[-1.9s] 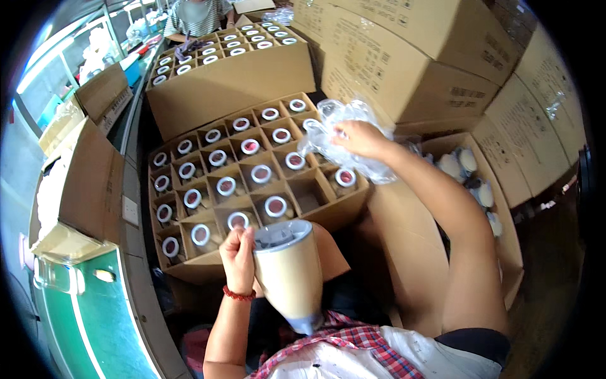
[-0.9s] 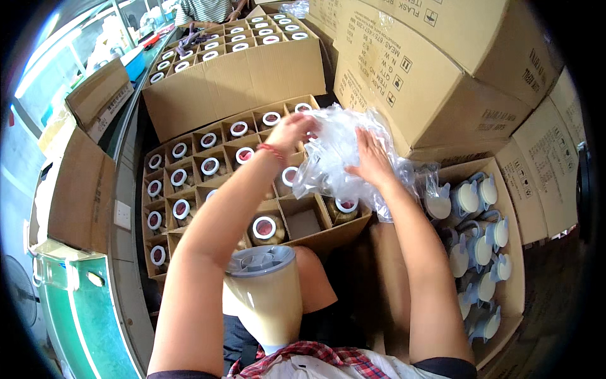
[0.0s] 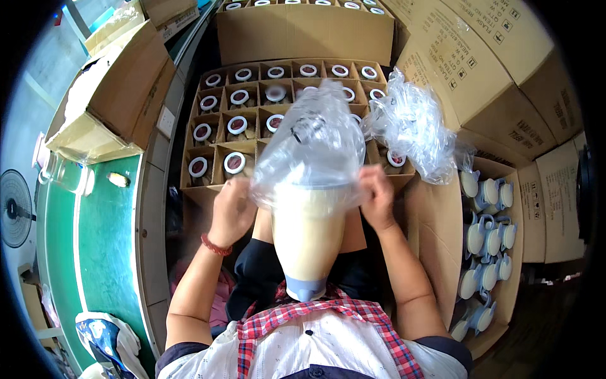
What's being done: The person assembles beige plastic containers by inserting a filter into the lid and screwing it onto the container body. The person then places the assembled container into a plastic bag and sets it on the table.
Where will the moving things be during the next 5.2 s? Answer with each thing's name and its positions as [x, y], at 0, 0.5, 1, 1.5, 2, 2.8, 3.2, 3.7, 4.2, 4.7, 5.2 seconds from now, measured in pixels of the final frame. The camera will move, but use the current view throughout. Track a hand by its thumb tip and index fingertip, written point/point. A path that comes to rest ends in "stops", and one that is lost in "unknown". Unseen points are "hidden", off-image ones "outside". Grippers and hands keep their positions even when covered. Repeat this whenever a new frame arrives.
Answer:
beige flask with gray neck: [308, 237] [287, 232] [292, 231] [304, 238] [117, 156] [53, 247] [47, 253] stops
clear plastic bag: [309, 152] [264, 158] [287, 204] [316, 241] [104, 167] [45, 247] [42, 252] stops
beige flask with gray neck: [460, 325] [460, 325] [460, 325] [460, 325] [456, 329] [488, 241] [276, 230] [306, 251] [288, 229] [306, 242] [308, 240]
round gray screw lid: hidden hidden hidden hidden hidden hidden [257, 164] [300, 198] [303, 194] [309, 183] [274, 137]
left hand: [252, 199]/[254, 187] [250, 249]/[249, 245] [266, 294]/[265, 289] [331, 293]/[357, 288] [60, 189]/[66, 170] [40, 227]/[38, 244] [216, 178]/[234, 162] [262, 163]/[288, 162] [355, 269]/[371, 197] [280, 190]/[287, 153] [247, 132]/[255, 145]
right hand: [359, 184]/[361, 185] [308, 191]/[302, 180] [353, 238]/[342, 230] [372, 331]/[371, 325] [465, 306]/[472, 295] [531, 241]/[534, 213] [329, 223]/[323, 209] [322, 182]/[308, 174] [277, 149]/[264, 164] [334, 139]/[302, 151] [310, 146]/[301, 118]

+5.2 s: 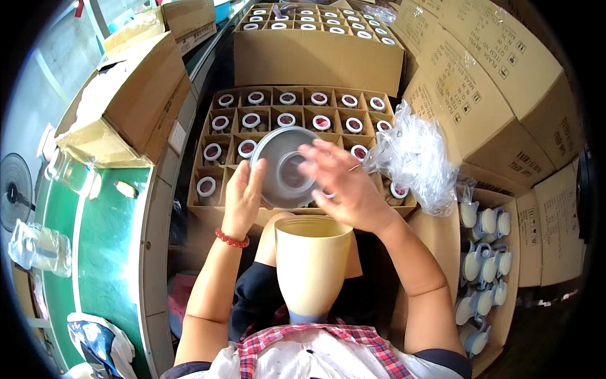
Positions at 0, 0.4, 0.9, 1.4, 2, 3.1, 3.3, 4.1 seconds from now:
round gray screw lid: [285, 167] [284, 163] [286, 164] [253, 155] [243, 164] [232, 167] [245, 171] [258, 172]
glass liner with white ring: [328, 188] [328, 188] [328, 188] [329, 190] [312, 165] [308, 217] [312, 223] hidden
left hand: [260, 161]/[266, 173] [277, 168]/[261, 186] [277, 172]/[264, 183] [234, 169]/[248, 166] [267, 169]/[287, 165] [250, 186]/[265, 181] [237, 193]/[246, 182] [247, 196]/[245, 182]
right hand: [320, 180]/[315, 153] [298, 180]/[315, 127] [304, 196]/[304, 144] [333, 200]/[332, 189] [333, 182]/[333, 175] [331, 226]/[309, 203] [327, 236]/[312, 224] [332, 226]/[317, 215]

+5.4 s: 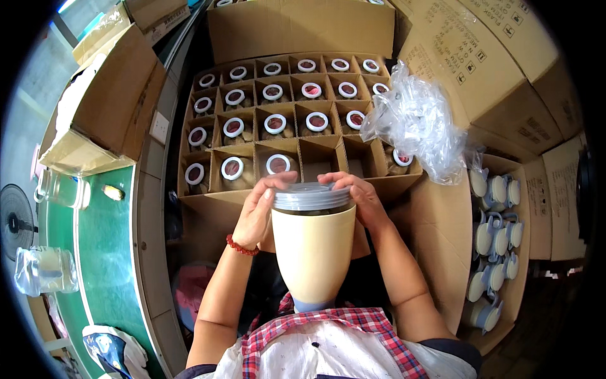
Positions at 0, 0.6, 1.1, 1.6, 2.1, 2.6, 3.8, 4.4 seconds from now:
round gray screw lid: [312, 196] [318, 205] [307, 208] [318, 203] [306, 205] [304, 202] [292, 206] [315, 196]
left hand: [267, 187]/[287, 189] [276, 209]/[291, 211] [263, 198]/[286, 206] [304, 219]/[308, 211] [258, 189]/[280, 211] [271, 179]/[289, 188] [256, 203]/[276, 207] [287, 196]/[297, 196]
right hand: [351, 189]/[334, 194] [363, 206]/[346, 207] [341, 214]/[333, 209] [344, 168]/[320, 174] [342, 180]/[334, 170] [333, 208]/[333, 192] [322, 192]/[309, 200] [332, 155]/[304, 174]

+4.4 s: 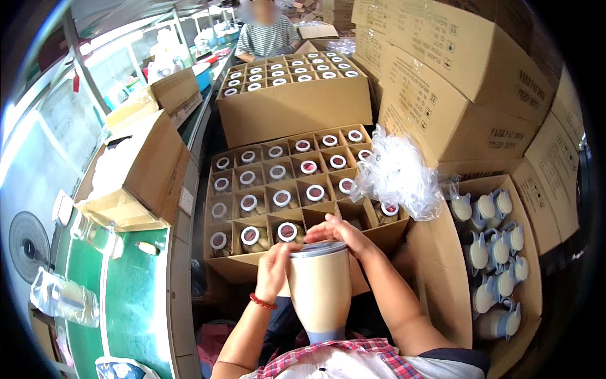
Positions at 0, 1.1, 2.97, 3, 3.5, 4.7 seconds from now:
beige flask with gray neck: [320, 292] [335, 289] [336, 290] [335, 292] [327, 290] [317, 300]
round gray screw lid: [317, 248] [349, 240] [342, 247] [342, 247] [325, 253] [317, 264]
left hand: [294, 248]/[303, 249] [335, 245]/[337, 245] [319, 254]/[321, 252] [327, 253]/[326, 251] [296, 257]/[306, 260] [283, 264]/[295, 268]
right hand: [327, 215]/[308, 233] [322, 215]/[307, 228] [323, 221]/[307, 242] [318, 223]/[302, 244] [328, 227]/[313, 240] [320, 249]/[310, 253]

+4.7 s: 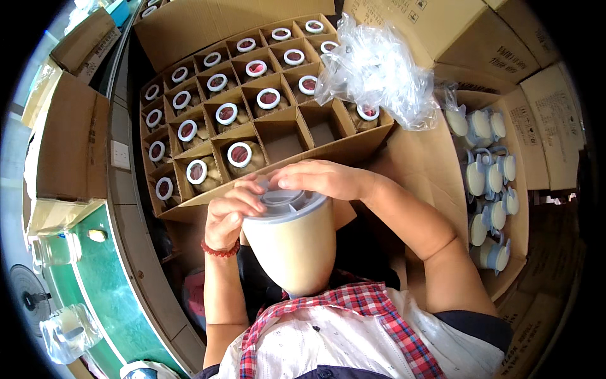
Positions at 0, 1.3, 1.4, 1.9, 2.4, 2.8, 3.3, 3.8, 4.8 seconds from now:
beige flask with gray neck: [294, 246] [301, 230] [301, 230] [301, 230] [301, 230] [301, 230] [301, 230] [301, 233] [69, 290]
round gray screw lid: [284, 204] [295, 173] [295, 173] [295, 173] [295, 173] [295, 173] [295, 173] hidden hidden
clear plastic bag: hidden hidden hidden [325, 86] [291, 108] [282, 131] [287, 142] [297, 213] [62, 290]
left hand: [238, 220]/[256, 219] [233, 186]/[228, 180] [253, 127]/[244, 120] [322, 72]/[313, 75] [245, 170]/[234, 162] [237, 196]/[231, 195] [245, 209]/[239, 214] [233, 265]/[234, 258] [94, 323]/[88, 314]
right hand: [285, 183]/[273, 186] [360, 62]/[361, 51] [345, 64]/[348, 59] [343, 70]/[336, 67] [342, 160]/[347, 161] [349, 171]/[355, 174] [352, 211]/[352, 209] [351, 280]/[354, 281] [490, 173]/[495, 161]

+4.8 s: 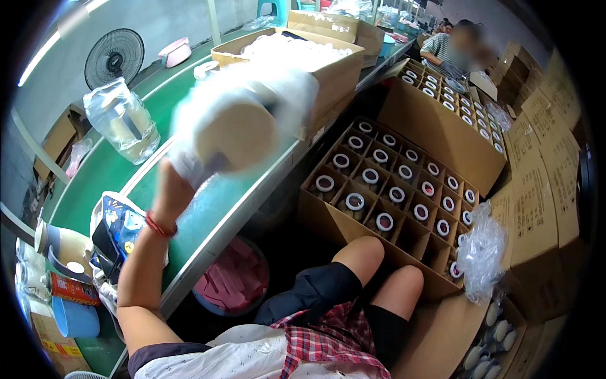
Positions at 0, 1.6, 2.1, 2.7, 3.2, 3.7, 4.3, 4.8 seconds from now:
beige flask with gray neck: [241, 123] [172, 91] stops
clear plastic bag: [244, 116] [169, 86] stops
beige flask with gray neck: hidden hidden [386, 247] [386, 295] [385, 291] [387, 286] stops
round gray screw lid: hidden hidden [357, 223] [409, 265] [414, 261] [414, 259] [430, 211] [412, 189]
clear jar with white lid: [206, 72] [212, 94] [212, 89] stops
left hand: [207, 158]/[208, 148] [226, 100]/[204, 104] [256, 97]/[234, 91] [406, 221]/[411, 247] [408, 322]/[438, 269] [401, 255]/[414, 228] [439, 220]/[436, 210] [407, 167]/[411, 168]

